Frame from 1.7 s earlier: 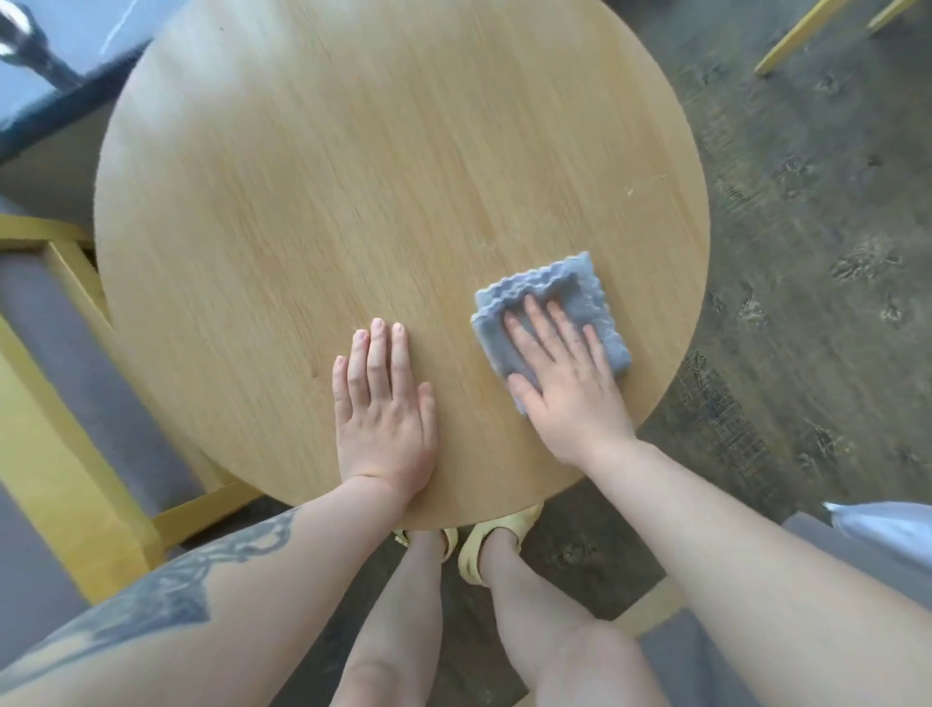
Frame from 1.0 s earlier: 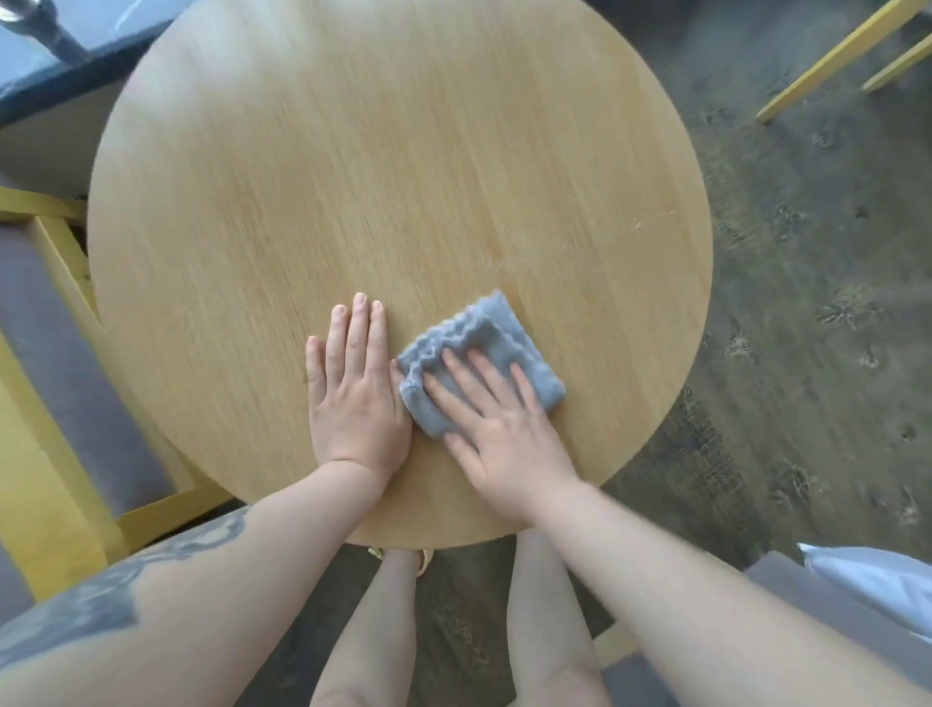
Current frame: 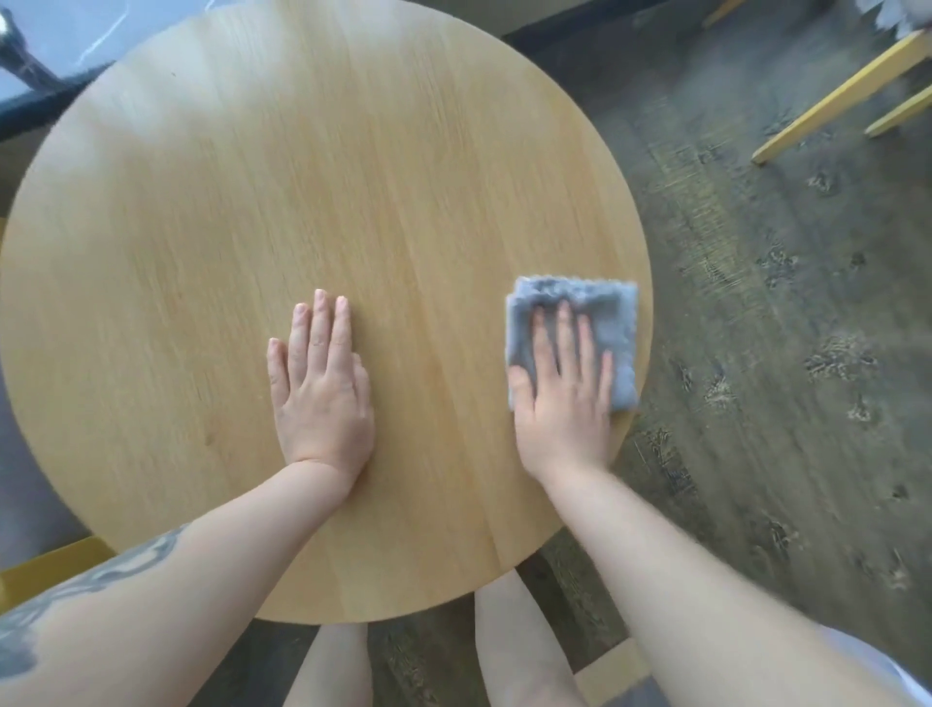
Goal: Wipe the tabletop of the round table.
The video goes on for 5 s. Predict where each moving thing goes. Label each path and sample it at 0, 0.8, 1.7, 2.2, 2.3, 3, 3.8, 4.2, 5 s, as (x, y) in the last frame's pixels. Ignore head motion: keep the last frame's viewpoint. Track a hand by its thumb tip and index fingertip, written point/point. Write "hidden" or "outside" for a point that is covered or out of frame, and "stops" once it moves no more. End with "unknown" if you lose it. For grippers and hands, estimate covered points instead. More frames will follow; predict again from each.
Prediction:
folded gray cloth with scalloped edge: (572, 341) (650, 311) (581, 439) (499, 454) (495, 408) (535, 342) (494, 329) (518, 308) (487, 215)
left hand: (345, 355)/(330, 298) (460, 377)/(447, 326) (402, 515)/(322, 499) (400, 505)/(324, 497) (397, 507)/(320, 502) (444, 452)/(377, 480) (447, 433)/(379, 439) (451, 355)/(403, 316) (465, 299)/(404, 274)
right hand: (521, 367)/(549, 311) (598, 338)/(619, 282) (542, 488)/(543, 424) (485, 525)/(452, 468) (503, 469)/(459, 425) (564, 404)/(514, 373) (521, 399)/(466, 368) (547, 382)/(491, 362) (521, 278)/(468, 255)

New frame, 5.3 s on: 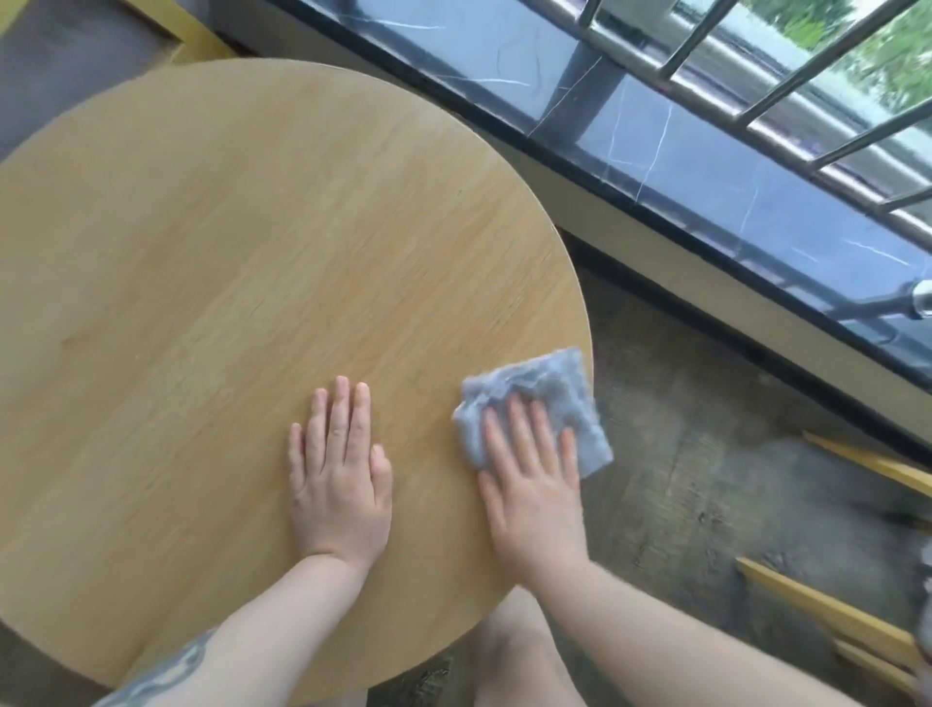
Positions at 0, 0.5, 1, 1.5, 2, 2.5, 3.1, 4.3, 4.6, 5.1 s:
folded gray cloth with scalloped edge: (533, 414) (455, 402) (372, 412) (312, 389) (287, 367) (185, 424) (69, 338) (38, 291) (131, 404) (257, 285)
left hand: (369, 448)/(351, 387) (367, 450)/(352, 388) (305, 491)/(290, 434) (208, 527)/(182, 470) (66, 524)/(39, 472) (29, 530)/outside outside outside outside (168, 340)/(147, 287)
right hand: (480, 467)/(481, 407) (458, 471)/(417, 426) (397, 478)/(328, 457) (301, 460)/(270, 406) (258, 418)/(245, 351) (152, 469)/(129, 401) (96, 408)/(31, 371) (42, 373)/outside (121, 491)/(75, 439) (255, 351)/(218, 302)

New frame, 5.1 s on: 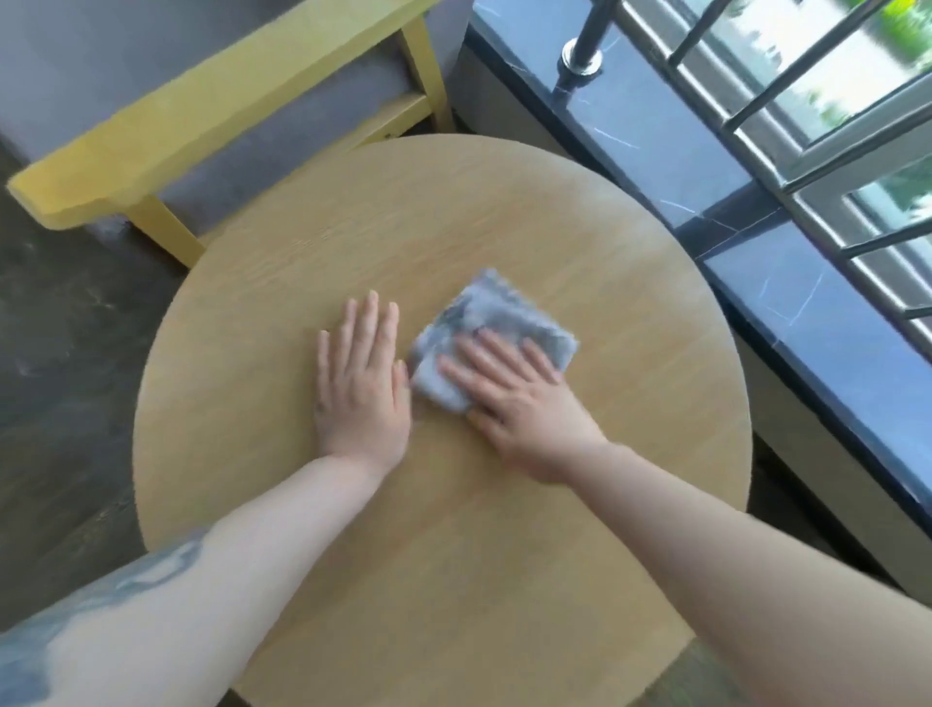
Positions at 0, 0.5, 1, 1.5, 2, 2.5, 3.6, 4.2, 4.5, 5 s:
folded gray cloth with scalloped edge: (491, 338) (697, 295) (640, 266) (507, 210) (445, 314) (244, 308) (497, 525) (585, 590) (634, 598) hidden
left hand: (397, 361)/(387, 306) (475, 340)/(466, 288) (473, 341)/(463, 287) (474, 342)/(460, 289) (387, 352)/(371, 305) (215, 404)/(173, 359) (366, 561)/(358, 494) (441, 551)/(404, 494) (436, 666)/(440, 567) unknown
right hand: (469, 396)/(448, 340) (644, 308)/(663, 258) (584, 288)/(597, 234) (473, 261)/(458, 204) (415, 397)/(384, 345) (238, 386)/(191, 342) (435, 547)/(469, 484) (533, 688)/(558, 575) (672, 655)/(620, 612) unknown

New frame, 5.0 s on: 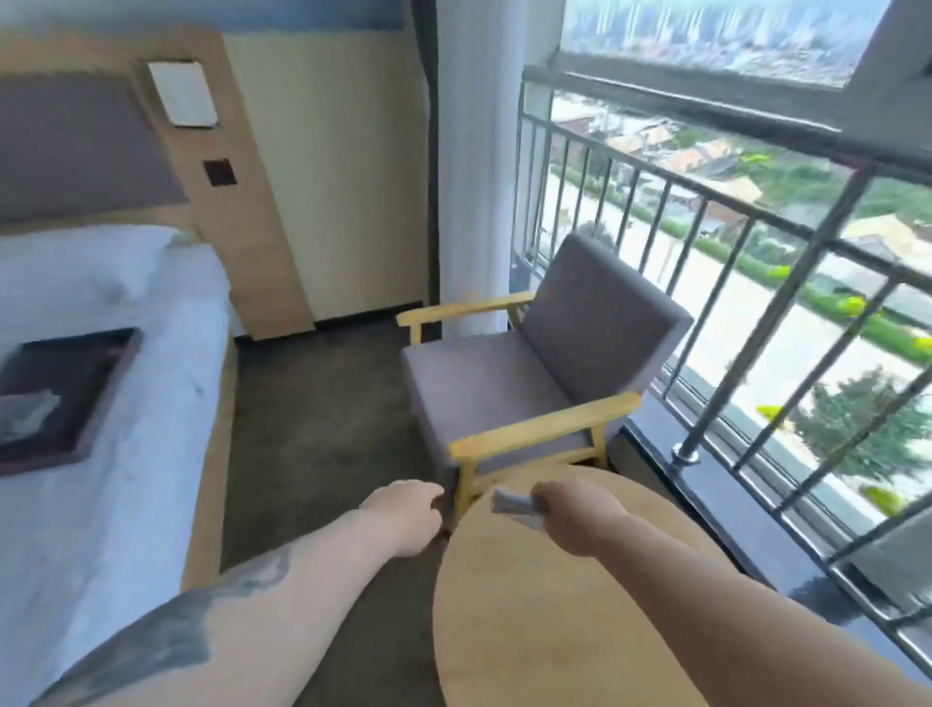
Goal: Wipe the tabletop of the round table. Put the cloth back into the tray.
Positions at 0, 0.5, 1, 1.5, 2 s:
folded gray cloth with scalloped edge: (518, 507) (321, 347) (266, 269) (69, 270) (4, 283)
left hand: (435, 504)/(444, 484) (234, 362)/(256, 357) (198, 288)/(211, 287) outside/(12, 312) outside
right hand: (552, 510)/(535, 512) (347, 345)/(335, 350) (287, 260)/(280, 270) (96, 255)/(90, 266) (18, 265)/(9, 278)

